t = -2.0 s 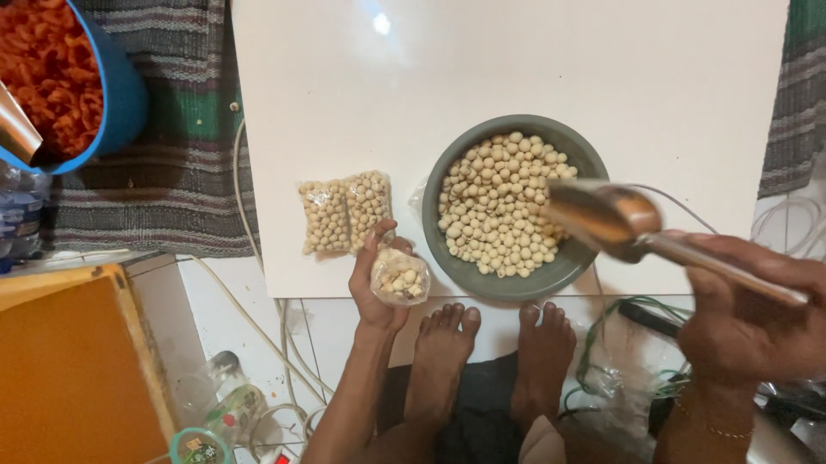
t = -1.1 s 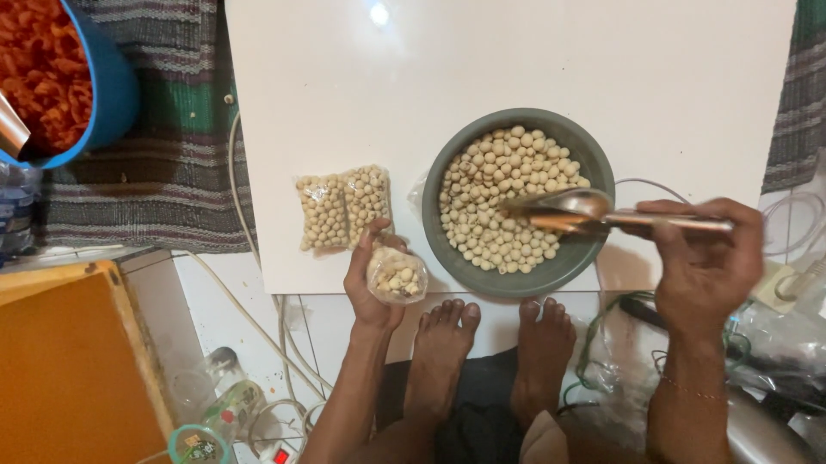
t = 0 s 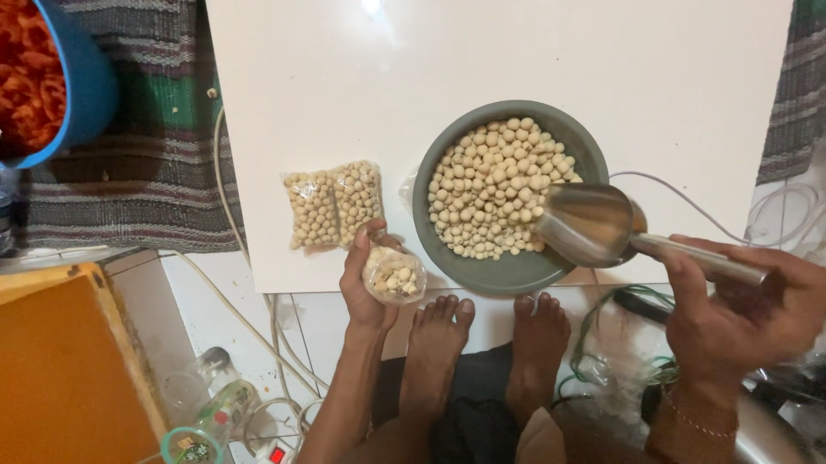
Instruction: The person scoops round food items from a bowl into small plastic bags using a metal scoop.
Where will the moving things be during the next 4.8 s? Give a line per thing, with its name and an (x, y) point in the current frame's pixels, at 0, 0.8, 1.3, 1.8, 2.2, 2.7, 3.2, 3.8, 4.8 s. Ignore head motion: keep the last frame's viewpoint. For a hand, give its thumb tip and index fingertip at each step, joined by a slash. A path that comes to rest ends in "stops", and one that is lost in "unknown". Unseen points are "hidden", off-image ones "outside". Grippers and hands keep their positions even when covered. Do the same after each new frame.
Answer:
metal scoop: (612, 232) (570, 219) (557, 226) (556, 237) (576, 232) (555, 262) (539, 209) (545, 199) (592, 237)
open clear plastic bag of round snacks: (394, 275) (397, 277) (396, 276) (395, 275) (398, 275) (416, 273) stops
left hand: (362, 233)/(383, 225) (367, 234)/(387, 226) (366, 236)/(387, 228) (364, 236)/(384, 229) (367, 236)/(387, 228) (387, 233)/(401, 228) stops
right hand: (670, 245)/(737, 250) (640, 208)/(674, 204) (616, 221)/(655, 214) (620, 238)/(653, 230) (656, 223)/(677, 217) (654, 264)/(713, 262) (608, 213)/(644, 214) (616, 209)/(651, 205) (670, 239)/(719, 231)

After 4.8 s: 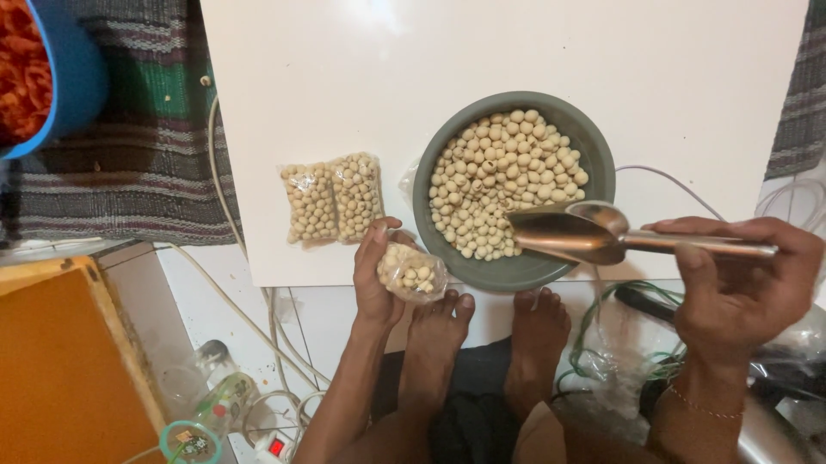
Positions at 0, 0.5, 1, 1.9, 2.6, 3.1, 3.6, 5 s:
metal scoop: (599, 236) (557, 217) (559, 216) (563, 224) (544, 249) (587, 230) (540, 230) (534, 229)
left hand: (382, 230)/(398, 228) (382, 230)/(399, 228) (382, 231)/(399, 229) (384, 230)/(400, 228) (400, 229)/(407, 231) (384, 230)/(401, 230) stops
right hand: (681, 239)/(733, 231) (625, 212)/(657, 198) (632, 209)/(660, 197) (636, 201)/(653, 195) (640, 229)/(671, 222) (685, 211)/(705, 203) (590, 253)/(624, 246) (597, 213)/(617, 206)

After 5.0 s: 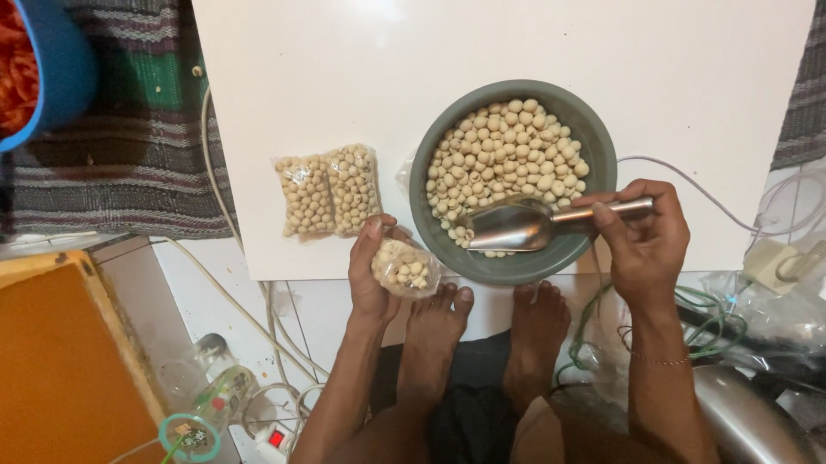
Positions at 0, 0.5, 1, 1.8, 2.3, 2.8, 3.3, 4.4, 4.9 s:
metal scoop: (534, 223) (566, 231) (562, 230) (536, 227) (564, 231) (547, 220) (571, 232) (548, 207) (525, 221)
right hand: (599, 206)/(620, 199) (661, 210)/(674, 200) (632, 246)/(674, 241) (604, 221)/(627, 217) (638, 241)/(663, 232) (622, 215)/(641, 206) (673, 227)/(702, 223) (622, 208)/(646, 207) (588, 224)/(624, 228)

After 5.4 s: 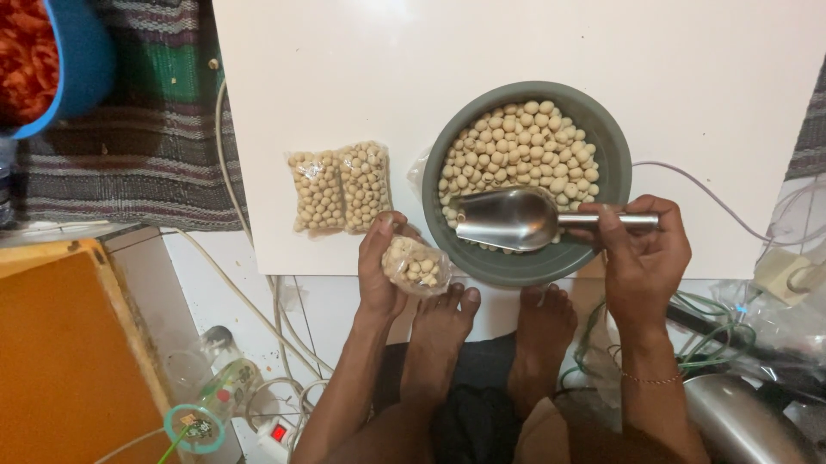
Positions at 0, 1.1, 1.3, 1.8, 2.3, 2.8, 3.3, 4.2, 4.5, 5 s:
metal scoop: (534, 219) (567, 228) (519, 226) (506, 222) (509, 204) (520, 199) (545, 209) (552, 221) (562, 229) (562, 229)
open clear plastic bag of round snacks: (416, 266) (414, 266) (412, 264) (411, 259) (404, 257) (405, 258) (408, 259) (429, 269) (491, 271) (503, 250)
left hand: (388, 222)/(403, 224) (386, 221)/(401, 225) (386, 222)/(400, 225) (385, 218)/(398, 220) (378, 216)/(391, 221) (378, 217)/(391, 222) (381, 218)/(392, 227) (414, 214)/(434, 200) (464, 219)/(478, 194) (487, 203)/(480, 191)
right hand: (606, 212)/(626, 209) (647, 244)/(685, 246) (575, 245)/(603, 238) (548, 225)/(581, 216) (542, 201)/(569, 186) (571, 179)/(598, 170) (617, 168)/(634, 161) (635, 197)/(661, 193) (543, 285)/(538, 232) (541, 289)/(550, 263)

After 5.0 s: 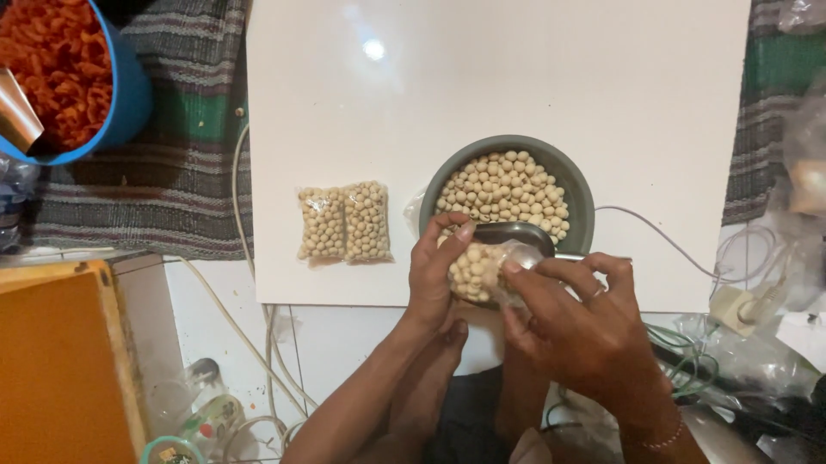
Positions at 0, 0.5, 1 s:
open clear plastic bag of round snacks: (485, 272) (485, 272) (496, 290)
left hand: (471, 233)/(465, 225) (469, 236)/(459, 230) (481, 249)/(472, 238)
right hand: (517, 304)/(523, 275) (533, 281)/(535, 243) (585, 282)/(558, 240)

